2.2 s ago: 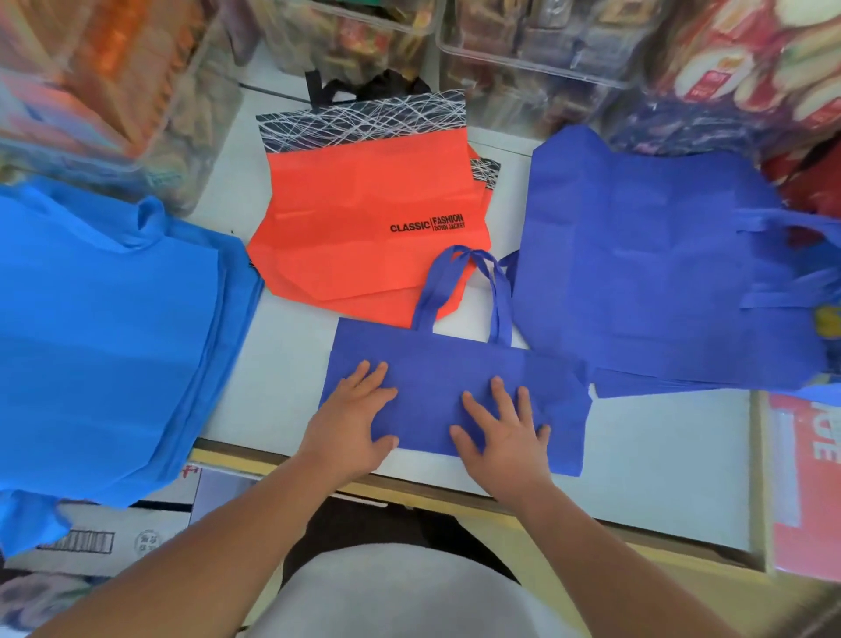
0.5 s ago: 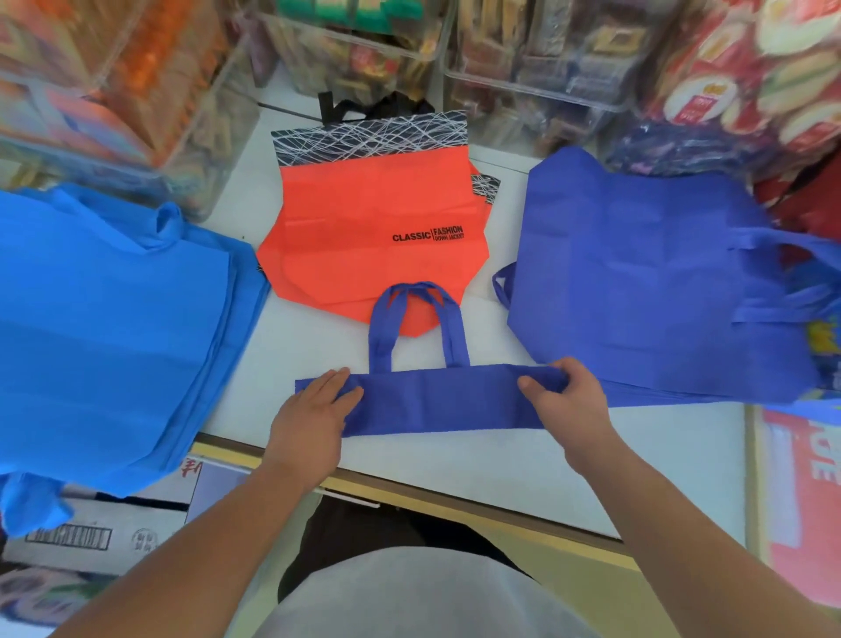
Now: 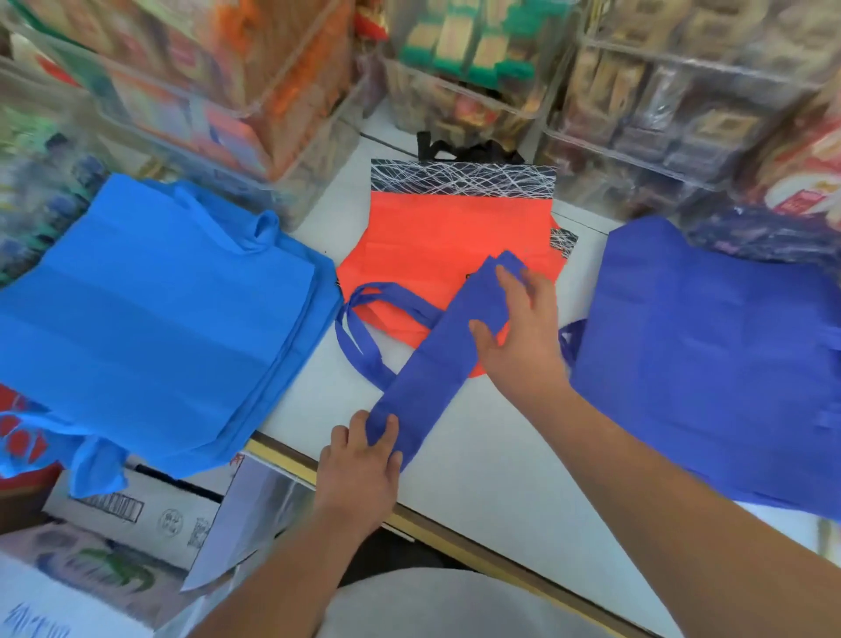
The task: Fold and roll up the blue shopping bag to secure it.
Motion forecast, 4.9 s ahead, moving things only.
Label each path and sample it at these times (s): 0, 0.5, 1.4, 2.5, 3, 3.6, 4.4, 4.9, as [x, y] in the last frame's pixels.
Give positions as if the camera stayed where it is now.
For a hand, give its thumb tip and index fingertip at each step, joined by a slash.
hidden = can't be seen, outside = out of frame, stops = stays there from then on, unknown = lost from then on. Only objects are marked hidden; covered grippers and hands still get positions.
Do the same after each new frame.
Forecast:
dark blue shopping bag: [444, 358] [437, 357] [426, 388] [483, 450] [510, 451] [520, 452] [511, 444] [504, 435]
left hand: [396, 451]/[390, 412] [384, 441]/[374, 416] [404, 407]/[406, 356] [451, 494]/[466, 476] [500, 513]/[505, 474] [504, 471]/[493, 479] [481, 456]/[490, 427] [479, 458]/[485, 427]
right hand: [474, 329]/[496, 281] [398, 407]/[419, 388] [434, 380]/[428, 389] [510, 405]/[509, 392] [517, 449]/[522, 412] [531, 416]/[513, 409] [524, 426]/[524, 410] [507, 434]/[509, 401]

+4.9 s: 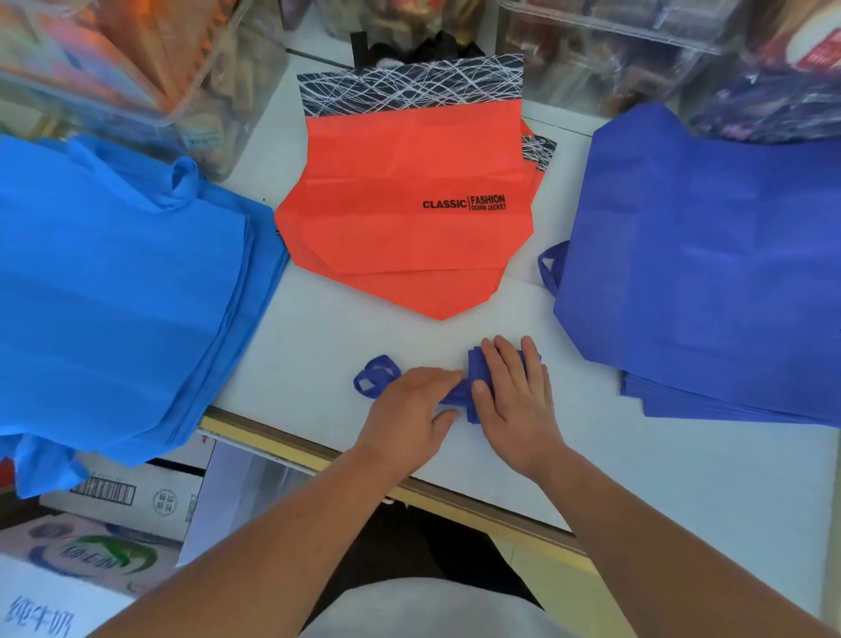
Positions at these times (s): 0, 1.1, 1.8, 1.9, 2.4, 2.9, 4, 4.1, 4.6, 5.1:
dark blue shopping bag: [482, 381] [488, 413] [482, 401] [480, 396] [479, 373] [475, 369] [489, 388] [477, 395] [499, 418] [517, 452]
left hand: [456, 410]/[462, 376] [469, 434]/[468, 430] [393, 372]/[396, 394] [397, 370]/[397, 389] [401, 404]/[405, 380] [416, 414]/[397, 408] [419, 356]/[411, 386] [424, 362]/[416, 394] [418, 379]/[414, 407] [487, 392]/[472, 417]
right hand: [484, 380]/[488, 343] [491, 411]/[485, 370] [459, 406]/[484, 368] [463, 399]/[486, 367] [465, 378]/[485, 341] [464, 372]/[485, 338] [505, 372]/[535, 386] [490, 376]/[512, 404] [509, 397]/[519, 389] [526, 482]/[523, 444]

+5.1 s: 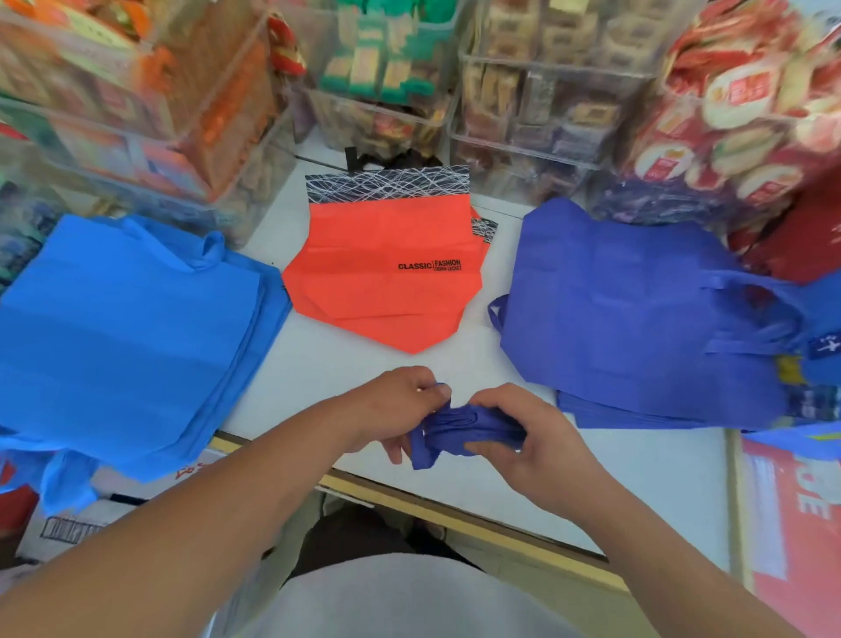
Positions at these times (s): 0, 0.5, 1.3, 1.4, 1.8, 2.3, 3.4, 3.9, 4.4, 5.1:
dark blue shopping bag: [467, 428] [463, 429] [503, 404] [508, 400] [522, 386] [496, 401] [371, 369] [379, 395] [372, 384] [398, 374]
left hand: [445, 389]/[436, 410] [434, 387]/[457, 402] [464, 394]/[467, 384] [474, 400]/[469, 379] [485, 386]/[484, 385] [486, 385]/[469, 388] [380, 357]/[393, 366] [393, 364]/[392, 376] [370, 386]/[391, 393] [391, 353]/[421, 357]
right hand: [472, 444]/[467, 414] [444, 442]/[465, 409] [488, 392]/[511, 387] [495, 381]/[517, 379] [504, 371]/[530, 378] [469, 419]/[479, 400] [389, 396]/[408, 361] [399, 400]/[402, 390] [394, 394]/[404, 397] [418, 387]/[417, 382]

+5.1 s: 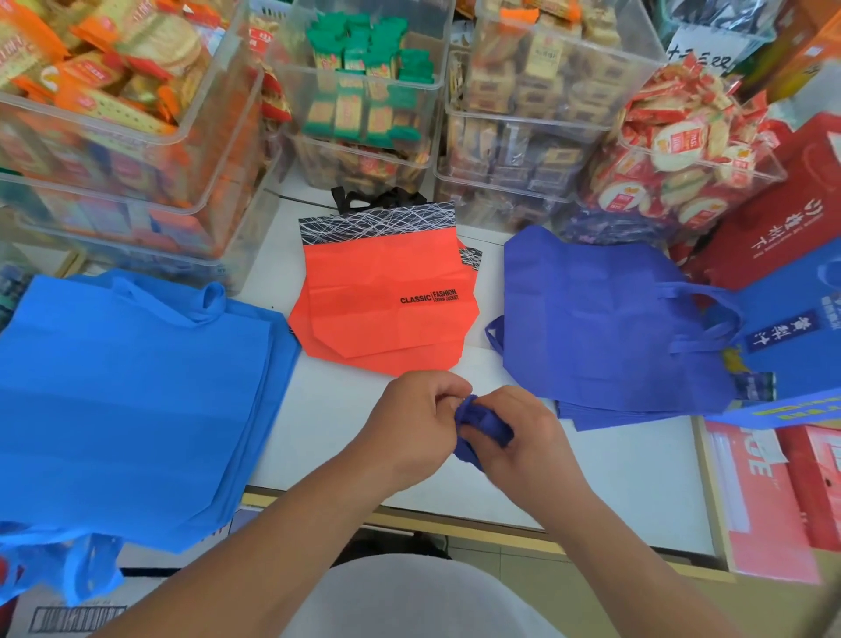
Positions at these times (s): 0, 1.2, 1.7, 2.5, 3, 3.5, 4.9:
dark blue shopping bag: [480, 426] [687, 491] [670, 502] [681, 505] stops
dark blue shopping bag: [589, 322] [589, 322] [589, 322] [590, 321] [577, 351] [543, 378] [500, 439]
left hand: [448, 400]/[475, 401] [661, 488]/[630, 469] [646, 509]/[631, 497] [538, 378]/[530, 368] [514, 392]/[518, 395] [483, 427]/[482, 400] [471, 474]/[461, 439]
right hand: [471, 427]/[471, 423] [686, 479]/[684, 477] [655, 504]/[646, 466] [632, 411]/[622, 411] [583, 408]/[577, 393] [542, 454]/[524, 439] [523, 470]/[524, 446]

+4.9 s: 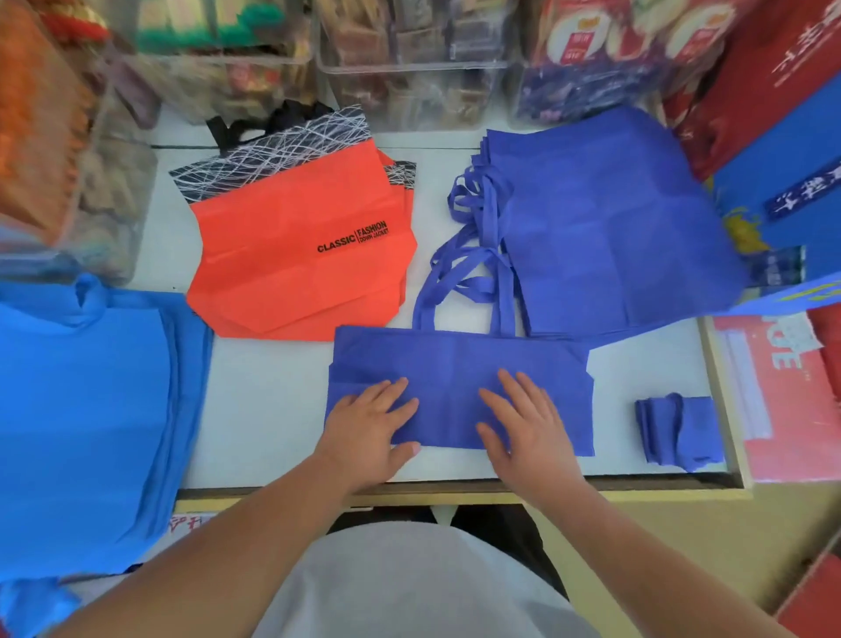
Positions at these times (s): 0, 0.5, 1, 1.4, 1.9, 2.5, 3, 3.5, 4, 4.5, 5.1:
dark blue shopping bag: [460, 389] [456, 388] [459, 406] [474, 405] [475, 408] [450, 354] [439, 339] [449, 345] [462, 381] [450, 374] [447, 384]
left hand: [419, 441]/[415, 398] [373, 433]/[390, 423] [394, 446]/[379, 428] [357, 395]/[362, 373] [348, 434]/[379, 400] [403, 461]/[395, 428] [417, 443]/[396, 419] [391, 396]/[403, 420] [436, 436]/[444, 396] [436, 423]/[444, 380] [426, 443]/[437, 424]
right hand: [484, 424]/[486, 395] [460, 437]/[463, 404] [499, 429]/[507, 421] [547, 372]/[571, 366] [563, 378]/[589, 378] [480, 305]/[513, 280] [438, 418]/[427, 387] [447, 432]/[441, 429] [472, 370]/[464, 396] [454, 334]/[462, 303] [454, 329]/[464, 327]

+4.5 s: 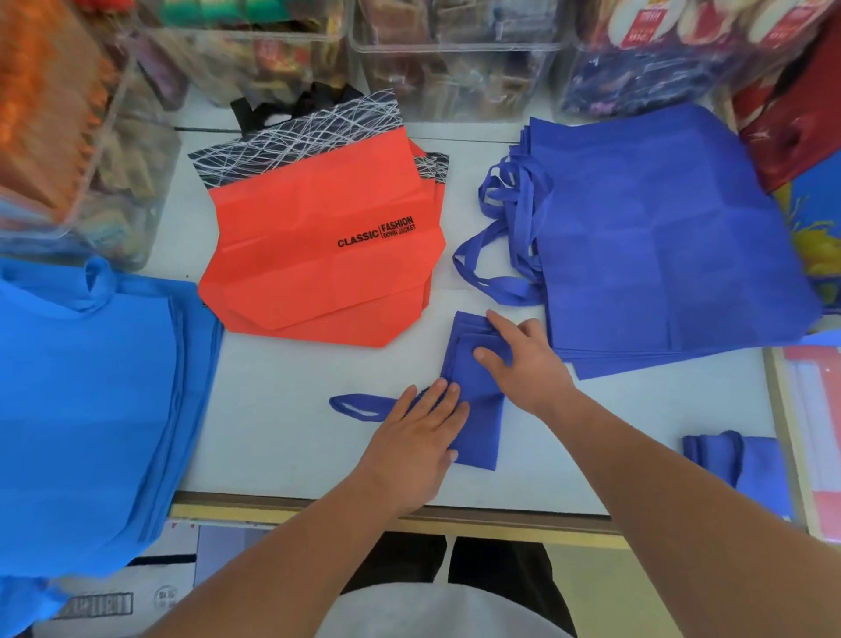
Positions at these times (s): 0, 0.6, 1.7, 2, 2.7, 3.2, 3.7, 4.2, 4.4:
dark blue shopping bag: [473, 388] [468, 398] [462, 419] [478, 411] [460, 419] [465, 408] [472, 392] stops
left hand: [454, 442]/[466, 395] [442, 463]/[455, 442] [439, 441]/[448, 394] [440, 447]/[467, 401] [398, 438]/[390, 448] [378, 412]/[367, 418] [384, 452]/[380, 448] [402, 392]/[386, 403] [397, 394]/[395, 411]
right hand: [480, 344]/[491, 310] [480, 338]/[491, 336] [473, 395]/[482, 367] [462, 406]/[458, 366] [448, 410]/[456, 365] [425, 415]/[449, 383] [437, 402]/[452, 364] [439, 395]/[449, 362] [423, 411]/[447, 363]

